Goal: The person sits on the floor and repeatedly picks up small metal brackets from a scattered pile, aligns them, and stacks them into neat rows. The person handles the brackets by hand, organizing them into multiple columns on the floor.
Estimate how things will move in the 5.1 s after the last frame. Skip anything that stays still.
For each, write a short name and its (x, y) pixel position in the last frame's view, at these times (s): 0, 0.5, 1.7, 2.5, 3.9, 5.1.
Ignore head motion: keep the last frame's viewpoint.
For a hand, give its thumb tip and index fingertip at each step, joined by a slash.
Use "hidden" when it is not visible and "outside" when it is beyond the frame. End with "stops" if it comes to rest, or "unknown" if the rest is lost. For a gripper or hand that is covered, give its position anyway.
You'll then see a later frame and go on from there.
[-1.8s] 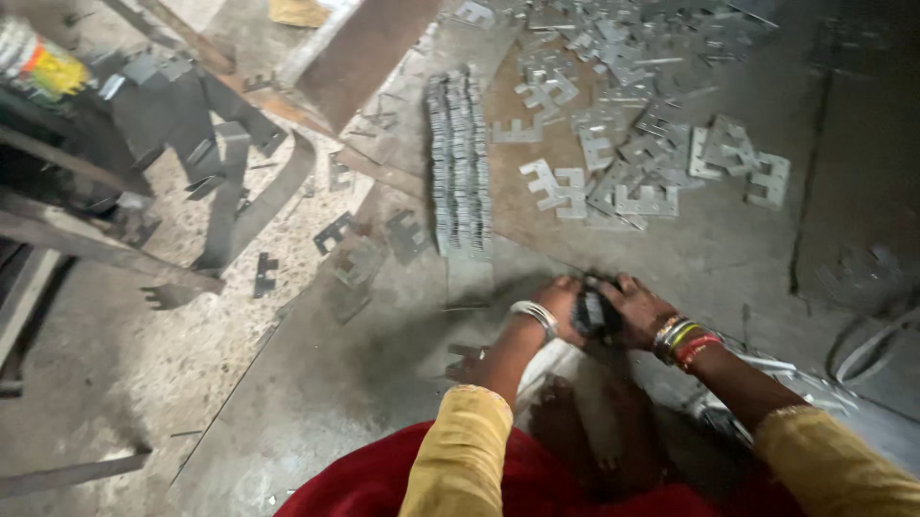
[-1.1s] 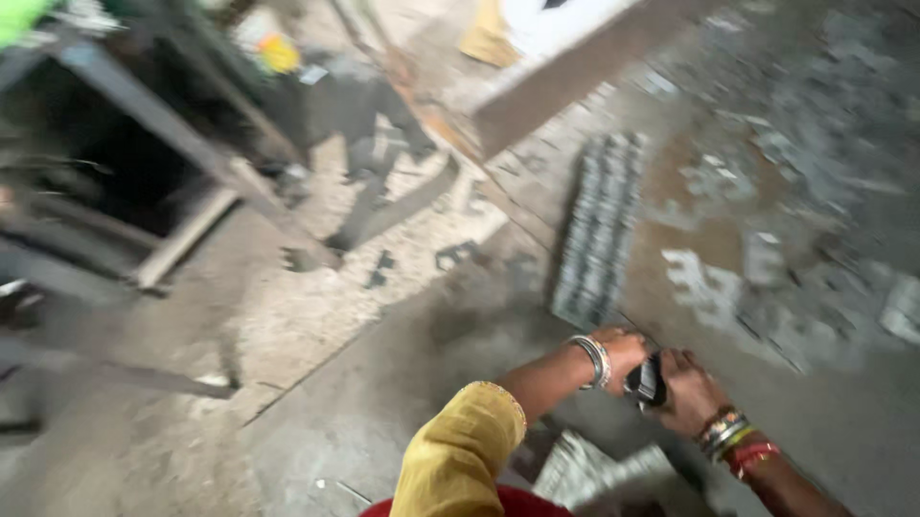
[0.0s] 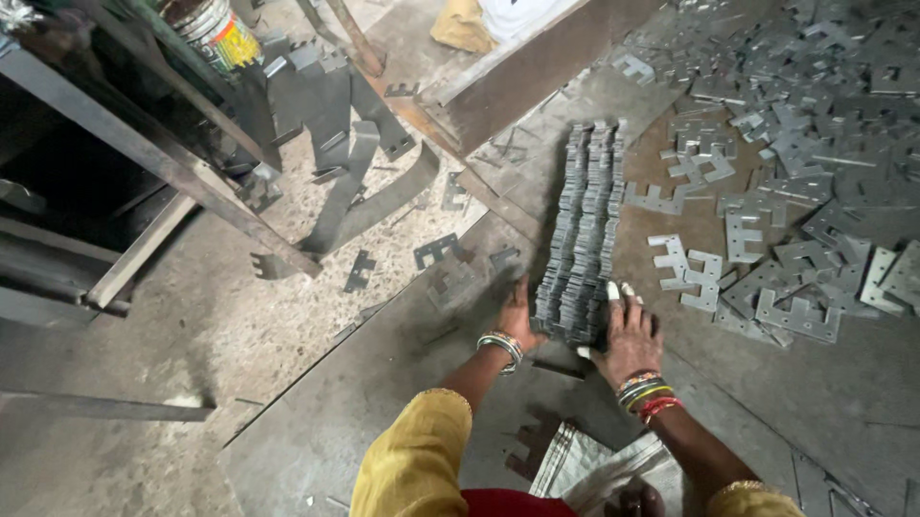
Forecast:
aligned stack of E-shaped metal plates: (569, 319) (570, 319) (569, 297) stops
long wire tongs: hidden hidden outside (853, 274) (789, 225) outside
left hand: (552, 339)/(523, 267) (573, 346)/(531, 276) (615, 363)/(626, 311) (611, 367)/(613, 324) (618, 369)/(612, 328) (615, 367)/(609, 321)
right hand: (586, 352)/(618, 289) (582, 347)/(611, 308) outside (856, 337)/(881, 310) (796, 269)/(817, 246) outside

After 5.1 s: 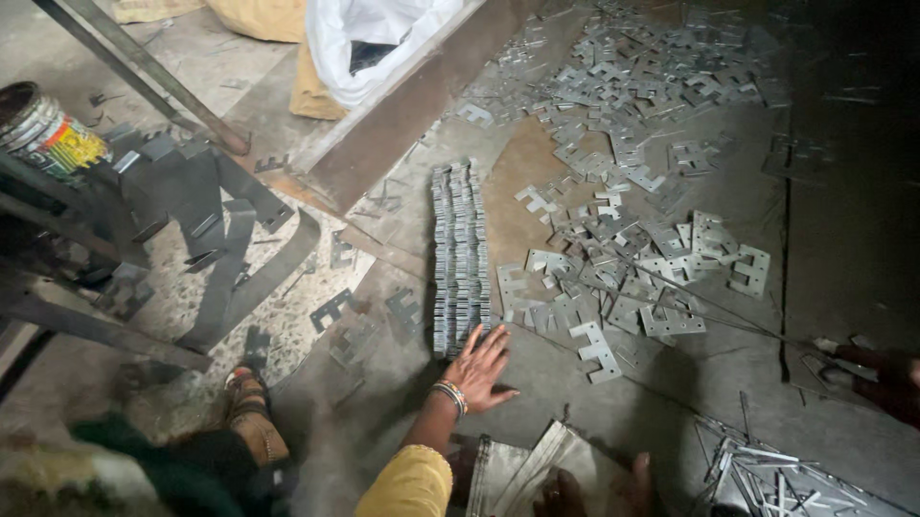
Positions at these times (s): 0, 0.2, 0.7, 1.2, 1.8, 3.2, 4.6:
long wire tongs: (736, 317) (722, 311) (716, 337) outside (877, 328) (900, 213) hidden
left hand: (517, 395)/(504, 352) (535, 397)/(518, 335) (593, 372)/(542, 322) (600, 384)/(563, 333) (652, 412)/(630, 376) (605, 404)/(584, 337) (606, 399)/(597, 343)
right hand: (822, 379)/(812, 358) (800, 377)/(792, 352) (826, 388)/(819, 362) (841, 394)/(845, 362) (895, 387)/(916, 351) (914, 271)/outside (822, 353)/(824, 314)

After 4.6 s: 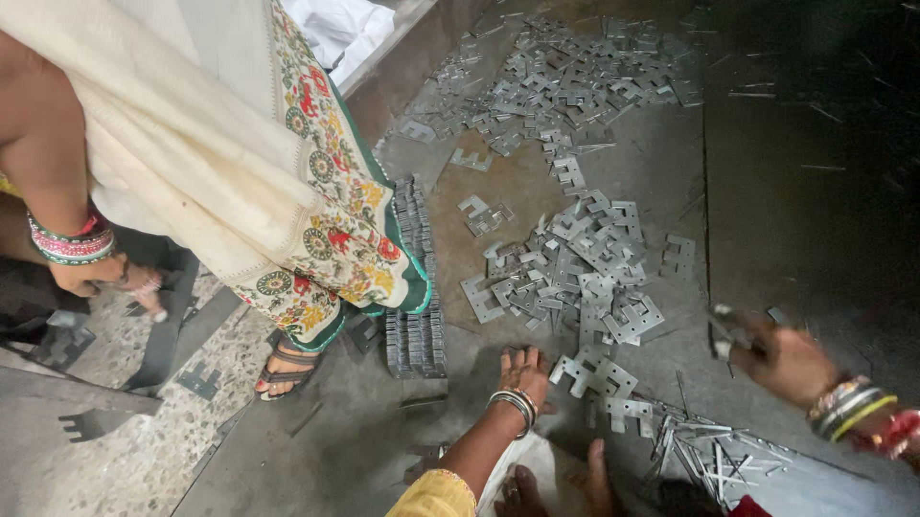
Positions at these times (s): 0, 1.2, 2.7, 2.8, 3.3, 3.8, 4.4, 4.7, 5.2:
loose bunch of E-shaped metal plates: hidden hidden (602, 388) (600, 386) (565, 326) (592, 368) (550, 353) (551, 364) (541, 370)
left hand: (554, 412)/(541, 357) (561, 412)/(549, 358) (592, 384)/(607, 365) (593, 384)/(606, 367) (562, 332)/(551, 323) (589, 353)/(588, 357) (551, 331)/(553, 334) (554, 337)/(561, 345) (546, 355)/(550, 352)
right hand: (732, 349)/(731, 312) (600, 462)/(552, 466) (672, 384)/(662, 378) (687, 376)/(685, 369) (634, 353)/(630, 331) (631, 347)/(621, 322) (643, 354)/(626, 331) (646, 367)/(620, 343) (598, 357)/(574, 349)

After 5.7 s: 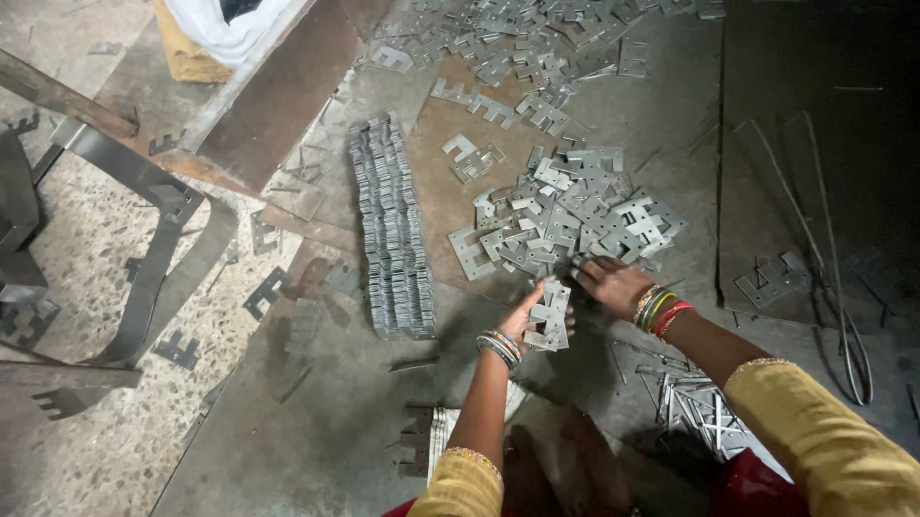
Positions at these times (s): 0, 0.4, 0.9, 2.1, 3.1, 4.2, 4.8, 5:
loose bunch of E-shaped metal plates: (548, 316) (525, 306) (534, 305) (546, 313) (554, 313) (553, 322) (550, 316) (548, 314)
left hand: (537, 286)/(562, 298) (517, 284)/(518, 275) (500, 275)/(529, 270) (534, 277)/(554, 288) (543, 278)/(564, 288) (546, 280)/(569, 301) (528, 276)/(565, 290) (528, 277)/(563, 289)
right hand: (597, 290)/(575, 268) (591, 288)/(587, 265) (599, 233)/(600, 219) (621, 259)/(611, 225) (672, 297)/(629, 283) (647, 298)/(626, 290) (653, 254)/(640, 243) (609, 272)/(612, 243)

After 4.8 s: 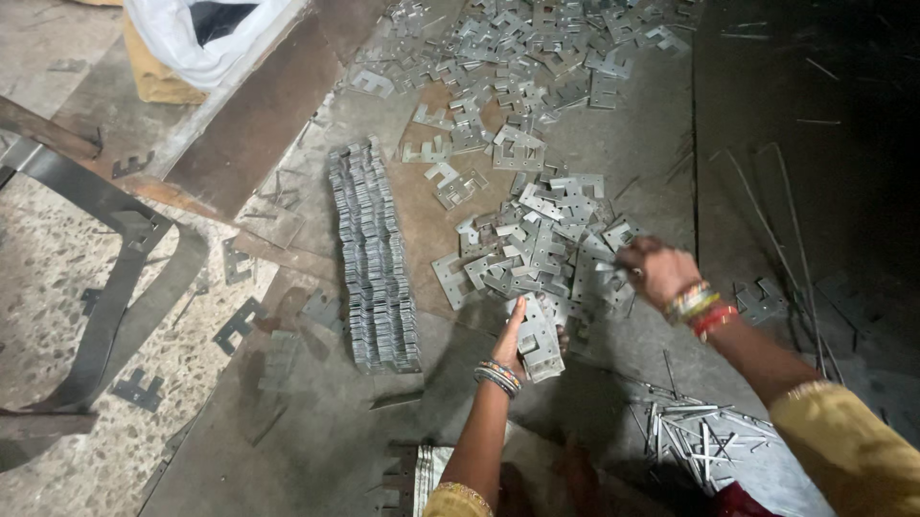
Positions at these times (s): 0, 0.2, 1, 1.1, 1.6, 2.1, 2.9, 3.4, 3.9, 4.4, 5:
left hand: (516, 298)/(551, 311) (515, 298)/(549, 310) (517, 305)/(527, 304) (513, 301)/(535, 310) (521, 303)/(547, 313) (519, 306)/(538, 314) (512, 295)/(537, 306) (511, 297)/(534, 304) (520, 297)/(534, 298) (497, 284)/(530, 294) (507, 288)/(534, 298)
right hand: (634, 274)/(621, 264) (594, 292)/(596, 264) (606, 265)/(600, 259) (622, 264)/(640, 251) (630, 265)/(650, 252) (617, 256)/(633, 234) (622, 282)/(597, 271) (652, 286)/(645, 273) (574, 310)/(582, 280) (582, 287)/(586, 276) (610, 309)/(622, 285)

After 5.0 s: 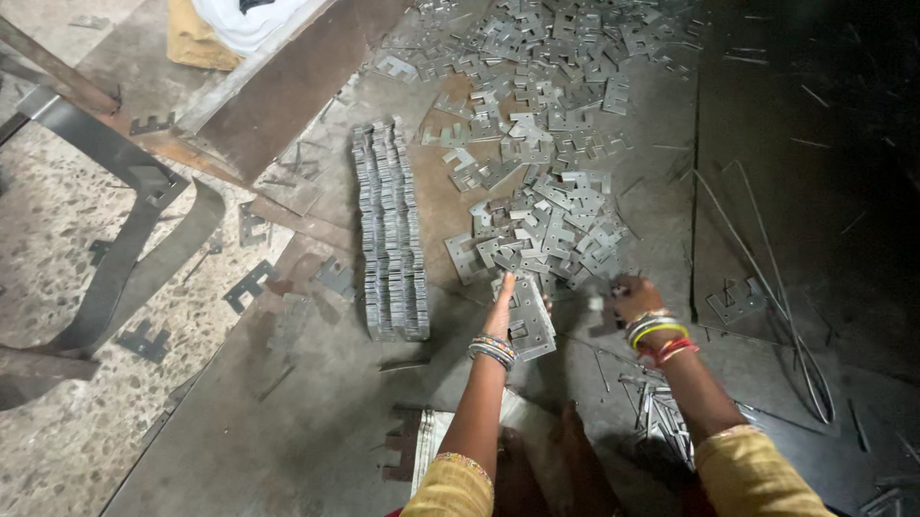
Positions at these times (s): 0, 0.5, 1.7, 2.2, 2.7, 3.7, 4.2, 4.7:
loose bunch of E-shaped metal plates: (528, 317) (527, 314) (538, 319) (551, 318) (551, 323) (545, 316) (544, 316) (535, 313)
left hand: (506, 275)/(531, 287) (525, 284)/(538, 284) (507, 273)/(545, 288) (538, 277)/(555, 283) (538, 277)/(561, 296) (541, 298)/(548, 296) (544, 295)/(550, 290) (530, 284)/(533, 278)
right hand: (601, 302)/(613, 280) (603, 275)/(609, 247) (597, 274)/(618, 269) (609, 281)/(612, 277) (612, 318)/(627, 321) (641, 257)/(650, 241) (584, 292)/(581, 278) (585, 275)/(581, 258)

